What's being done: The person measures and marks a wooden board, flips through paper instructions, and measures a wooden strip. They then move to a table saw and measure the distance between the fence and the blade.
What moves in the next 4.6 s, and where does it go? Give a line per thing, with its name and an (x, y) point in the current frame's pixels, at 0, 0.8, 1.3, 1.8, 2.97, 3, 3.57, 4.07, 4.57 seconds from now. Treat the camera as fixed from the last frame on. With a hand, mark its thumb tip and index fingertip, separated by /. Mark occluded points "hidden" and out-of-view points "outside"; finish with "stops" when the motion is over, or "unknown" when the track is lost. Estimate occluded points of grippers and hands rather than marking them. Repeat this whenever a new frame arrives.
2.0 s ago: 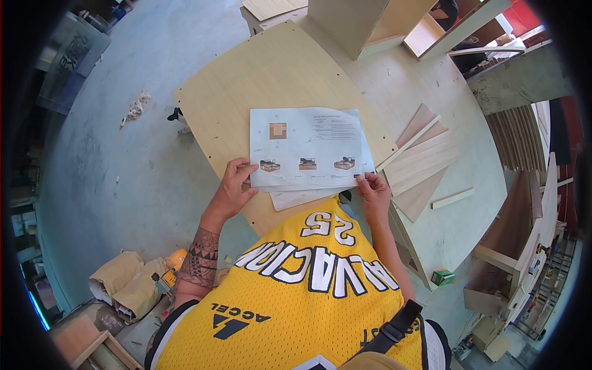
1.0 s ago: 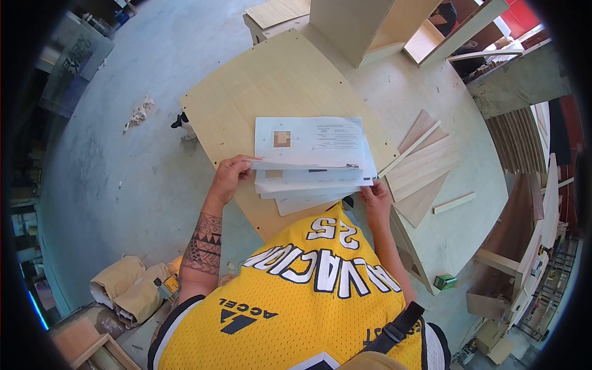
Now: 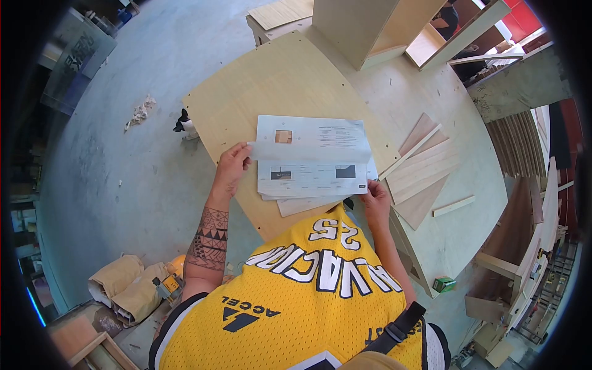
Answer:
left hand: (248, 148)/(253, 149) (233, 127)/(240, 122) (268, 192)/(272, 178) (269, 201)/(272, 185) (263, 194)/(265, 164) stops

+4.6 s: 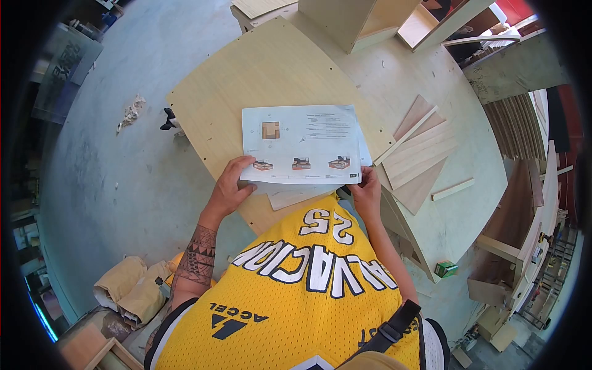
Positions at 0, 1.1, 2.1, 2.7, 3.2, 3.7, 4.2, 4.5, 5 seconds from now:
printed paper instruction sheets: (302, 147) (301, 147) (301, 147) (299, 148) (288, 155) stops
right hand: (346, 179)/(355, 170) (346, 178)/(355, 171) (346, 180)/(355, 171) (353, 181)/(360, 172) (332, 202)/(335, 198) (333, 200)/(334, 192) stops

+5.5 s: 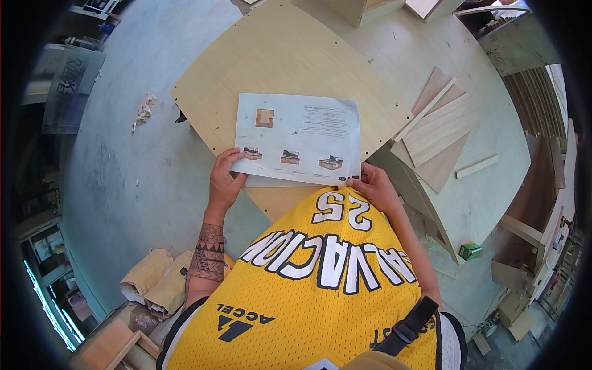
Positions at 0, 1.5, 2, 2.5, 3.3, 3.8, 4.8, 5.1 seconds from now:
printed paper instruction sheets: (298, 140) (298, 138) (295, 137) (298, 139) (298, 139) (303, 141) (365, 159) (365, 159)
left hand: (243, 174)/(242, 155) (244, 175)/(244, 155) (242, 175)/(242, 155) (245, 175)/(242, 154) (245, 173)/(241, 152) (229, 161)/(219, 139) (381, 4)/outside unknown
right hand: (347, 181)/(345, 172) (349, 180)/(347, 173) (348, 180)/(348, 174) (354, 182)/(356, 183) (351, 184)/(358, 181) (357, 185)/(363, 183) (432, 232)/(435, 228) unknown

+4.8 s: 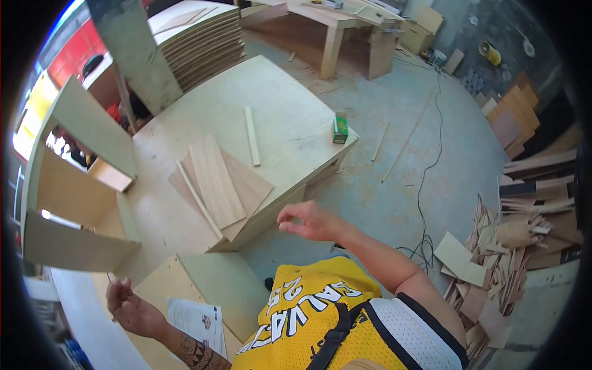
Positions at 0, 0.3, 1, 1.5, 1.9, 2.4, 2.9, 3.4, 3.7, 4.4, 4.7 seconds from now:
yellow and black tape measure: hidden (378, 12) (378, 12) (378, 12) (378, 12) (378, 12) (378, 12) (378, 12) (378, 12) (378, 12) outside

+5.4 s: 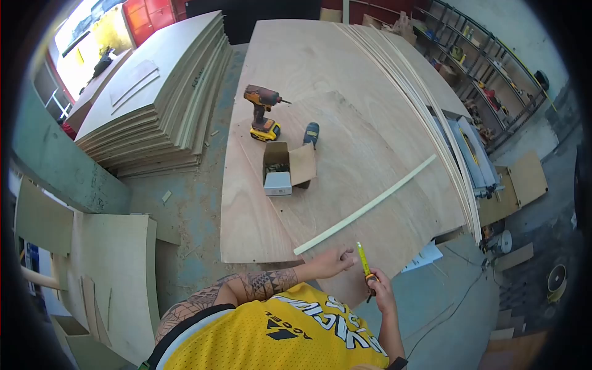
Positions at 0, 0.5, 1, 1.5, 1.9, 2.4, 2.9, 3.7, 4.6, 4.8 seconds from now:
yellow and black tape measure: (371, 280) (384, 318) (370, 304) (355, 291) (357, 285) (358, 286) (357, 286) (360, 289) (367, 278) (369, 276)
left hand: (355, 262)/(352, 258) (354, 250)/(350, 258) (298, 254)/(293, 245) (301, 253)/(294, 250) (301, 252)/(295, 251) (302, 254)/(297, 250) (302, 262)/(303, 256) stops
right hand: (370, 279)/(367, 272) (379, 314)/(380, 308) (370, 301)/(369, 297) (350, 287)/(352, 282) (354, 282)/(354, 280) (355, 282)/(354, 280) (357, 282)/(355, 280) (361, 284)/(358, 281) (361, 276)/(373, 268) (358, 260)/(376, 245)

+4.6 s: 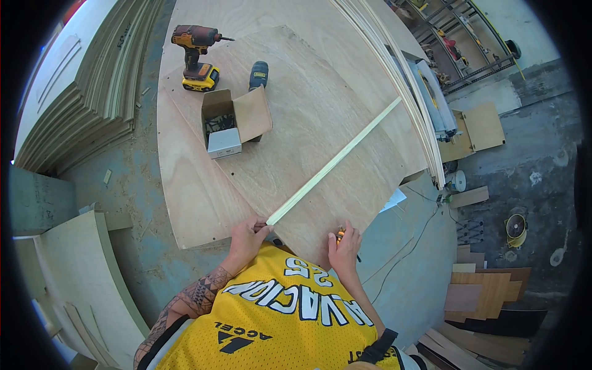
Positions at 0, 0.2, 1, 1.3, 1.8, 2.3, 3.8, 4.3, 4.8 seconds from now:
right hand: (333, 235)/(345, 224) (328, 217)/(346, 199) (307, 182)/(331, 162) (307, 182)/(331, 162) (306, 183)/(330, 163) (304, 183)/(330, 162) (302, 184)/(326, 161) (302, 185)/(324, 163) unknown

